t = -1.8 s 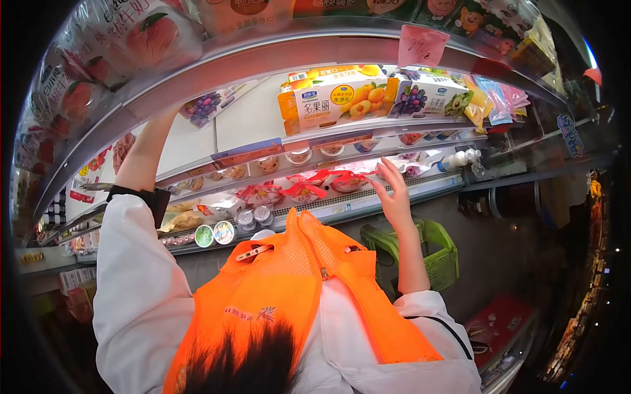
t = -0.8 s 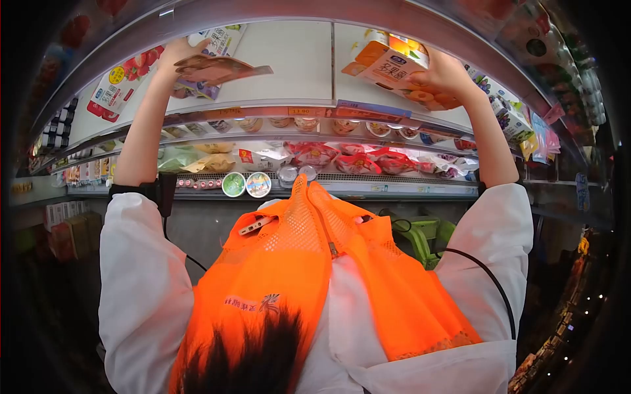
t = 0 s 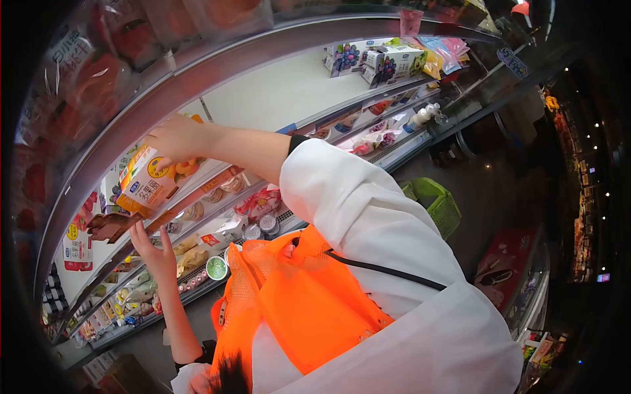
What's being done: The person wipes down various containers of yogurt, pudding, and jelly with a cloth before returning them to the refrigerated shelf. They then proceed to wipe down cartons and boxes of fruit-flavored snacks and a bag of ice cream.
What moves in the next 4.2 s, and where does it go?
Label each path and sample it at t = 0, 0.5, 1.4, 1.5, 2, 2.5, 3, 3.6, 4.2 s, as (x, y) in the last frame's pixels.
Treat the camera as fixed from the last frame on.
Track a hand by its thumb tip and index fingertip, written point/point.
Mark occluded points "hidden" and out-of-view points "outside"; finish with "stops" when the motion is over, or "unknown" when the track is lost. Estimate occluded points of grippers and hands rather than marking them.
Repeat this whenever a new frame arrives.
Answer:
white grape and avocado yogurt carton: (394, 65) (397, 67) (394, 71) (382, 69) (311, 85) stops
white grape and avocado yogurt carton: (353, 57) (353, 57) (263, 75) (240, 85) (243, 85) (237, 90) stops
translucent plastic bag with small cups: hidden hidden hidden hidden hidden (367, 55) (362, 85) (372, 87) (444, 91)
left hand: (159, 230)/(138, 217) (299, 120)/(306, 93) (298, 68)/(287, 44) (269, 79)/(257, 57) (263, 82)/(250, 65) (391, 77)/(391, 53) (388, 89)/(376, 78) (410, 79)/(387, 75) (487, 114)/(495, 111)
right hand: (163, 168)/(145, 136) (381, 64)/(392, 36) (392, 64)/(396, 61) (380, 60)/(384, 57) (389, 22)/(396, 14) (398, 62)/(393, 60) (425, 83)/(432, 68) (424, 76)/(420, 65) (463, 85)/(474, 78)

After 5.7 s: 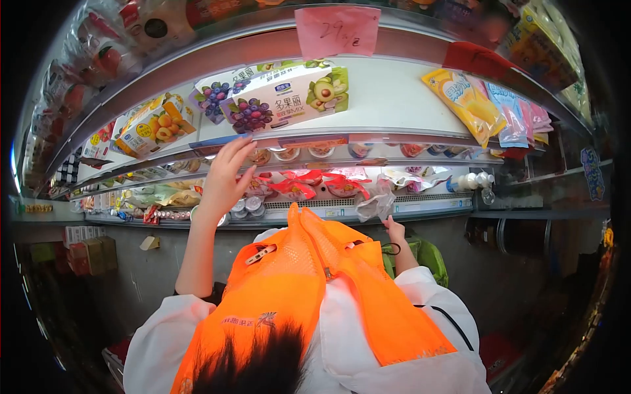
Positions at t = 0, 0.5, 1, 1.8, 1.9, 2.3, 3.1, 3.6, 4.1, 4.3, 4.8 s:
white grape and avocado yogurt carton: (288, 99) (285, 96) (232, 98) stops
pink cloth: hidden hidden hidden (124, 127) (122, 127) (100, 160) (311, 222) (401, 245) (442, 251) (440, 257) (487, 270)
left hand: (254, 169)/(255, 144) (265, 112)/(261, 77) (213, 112)/(205, 85) (126, 143)/(124, 136) (122, 135)/(121, 131) (93, 167)/(98, 155) (300, 210)/(313, 189) (383, 236)/(381, 220) (419, 208)/(427, 206) (433, 224)/(441, 213) (448, 183)/(447, 179)
right hand: (388, 215)/(382, 220) (385, 232)/(379, 242) (347, 226)/(346, 233) (320, 272)/(324, 273) (321, 266)/(324, 266) (287, 218)/(294, 212) (326, 231)/(324, 213) (419, 240)/(416, 225) (443, 268)/(461, 248) (430, 255)/(447, 242) (494, 272)/(496, 261)

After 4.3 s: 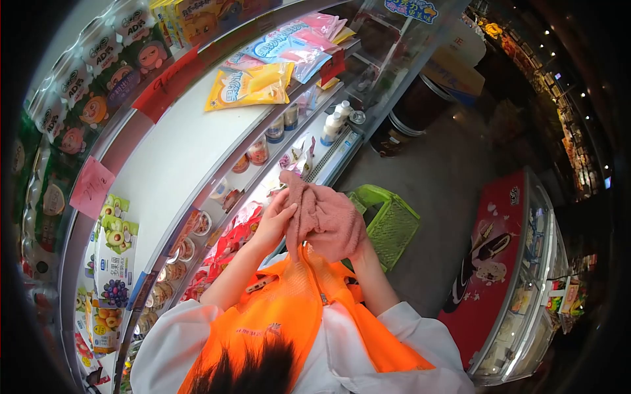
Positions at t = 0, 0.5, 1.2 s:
pink cloth: (323, 219) (383, 178) (421, 122)
left hand: (294, 203)/(296, 187) (278, 162)/(281, 157) (246, 121)/(248, 126)
right hand: (307, 230)/(309, 206) (391, 173)/(384, 163) (420, 116)/(412, 113)

